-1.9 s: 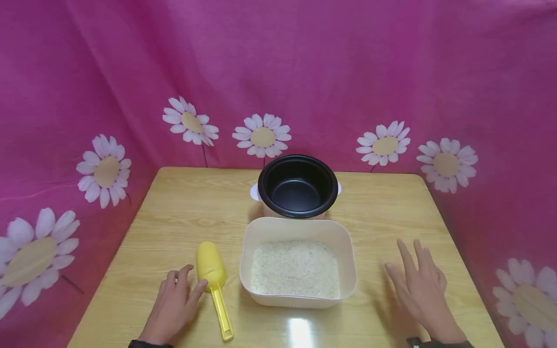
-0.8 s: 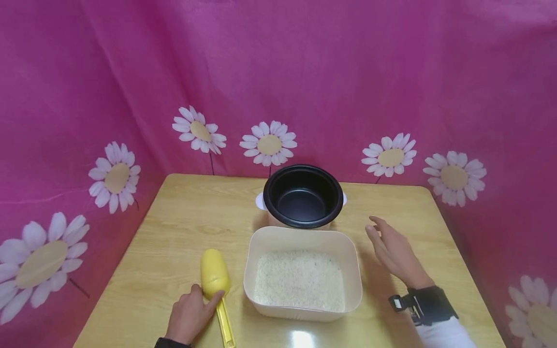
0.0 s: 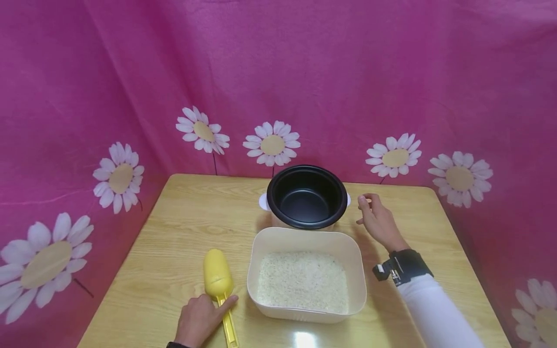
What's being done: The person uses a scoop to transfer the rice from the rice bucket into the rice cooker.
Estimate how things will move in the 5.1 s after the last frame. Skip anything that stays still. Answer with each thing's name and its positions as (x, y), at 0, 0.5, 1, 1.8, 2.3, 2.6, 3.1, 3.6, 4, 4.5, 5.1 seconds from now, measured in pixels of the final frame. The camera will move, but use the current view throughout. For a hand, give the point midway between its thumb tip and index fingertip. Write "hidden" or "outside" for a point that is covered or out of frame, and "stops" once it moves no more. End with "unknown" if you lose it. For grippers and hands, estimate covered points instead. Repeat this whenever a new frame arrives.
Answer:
yellow plastic scoop: (219, 283) (219, 283) (219, 283) (219, 282) (219, 281) (219, 282) (219, 281) (214, 276) (220, 267) (219, 263) (235, 255)
left hand: (231, 300) (229, 300) (232, 303) (229, 301) (229, 300) (229, 301) (226, 302) (222, 300) (224, 286) (226, 276) (231, 266)
right hand: (360, 196) (351, 191) (345, 189) (343, 192) stops

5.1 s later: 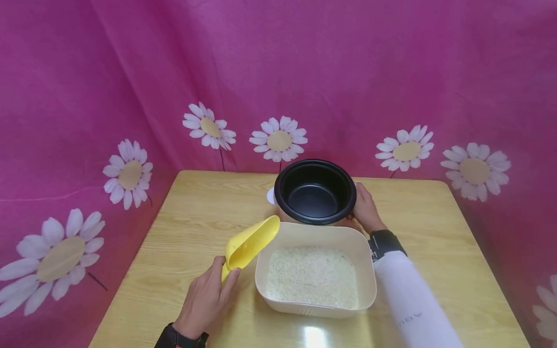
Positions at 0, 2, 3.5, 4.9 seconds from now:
yellow plastic scoop: (243, 250) (296, 249) (314, 259) (322, 258)
left hand: (239, 262) (281, 259) (299, 260) (308, 261)

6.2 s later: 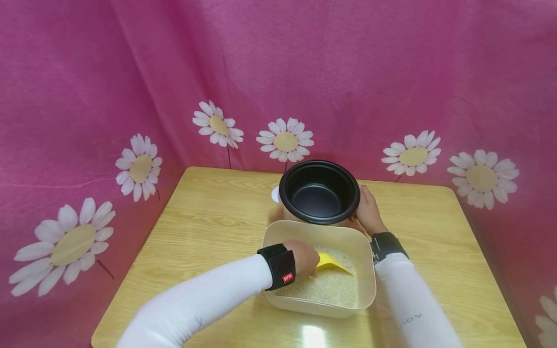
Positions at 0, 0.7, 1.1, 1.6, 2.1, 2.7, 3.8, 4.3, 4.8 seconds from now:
yellow plastic scoop: (325, 261) (323, 264) (323, 265) (324, 264) (323, 265) (322, 266) (321, 271) stops

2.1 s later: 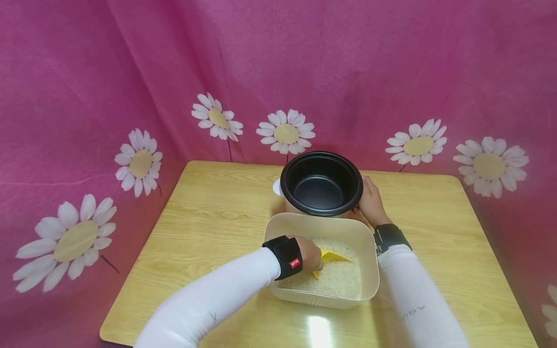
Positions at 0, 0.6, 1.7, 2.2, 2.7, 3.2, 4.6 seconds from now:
left hand: (311, 262) (311, 261) (312, 265) (311, 264) (310, 263) (311, 260) (302, 252)

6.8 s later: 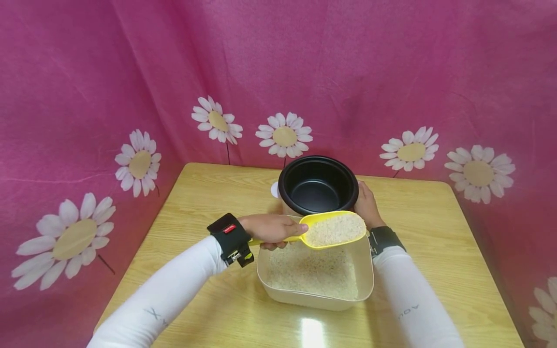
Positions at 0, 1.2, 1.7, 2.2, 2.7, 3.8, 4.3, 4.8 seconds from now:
yellow plastic scoop: (320, 231) (317, 205) (314, 195) (312, 189) (312, 187) (307, 187) stops
left hand: (308, 235) (305, 215) (300, 207) (302, 204) (301, 202) (296, 200) stops

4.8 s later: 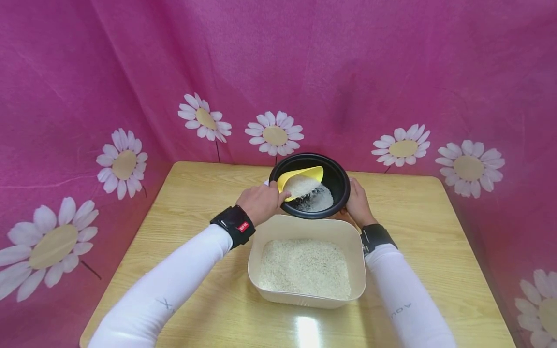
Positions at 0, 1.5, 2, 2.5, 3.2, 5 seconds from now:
yellow plastic scoop: (294, 185) (291, 175) (302, 195) (307, 218) (299, 241) (314, 244)
left hand: (284, 197) (282, 187) (288, 206) (293, 226) (285, 246) (299, 242)

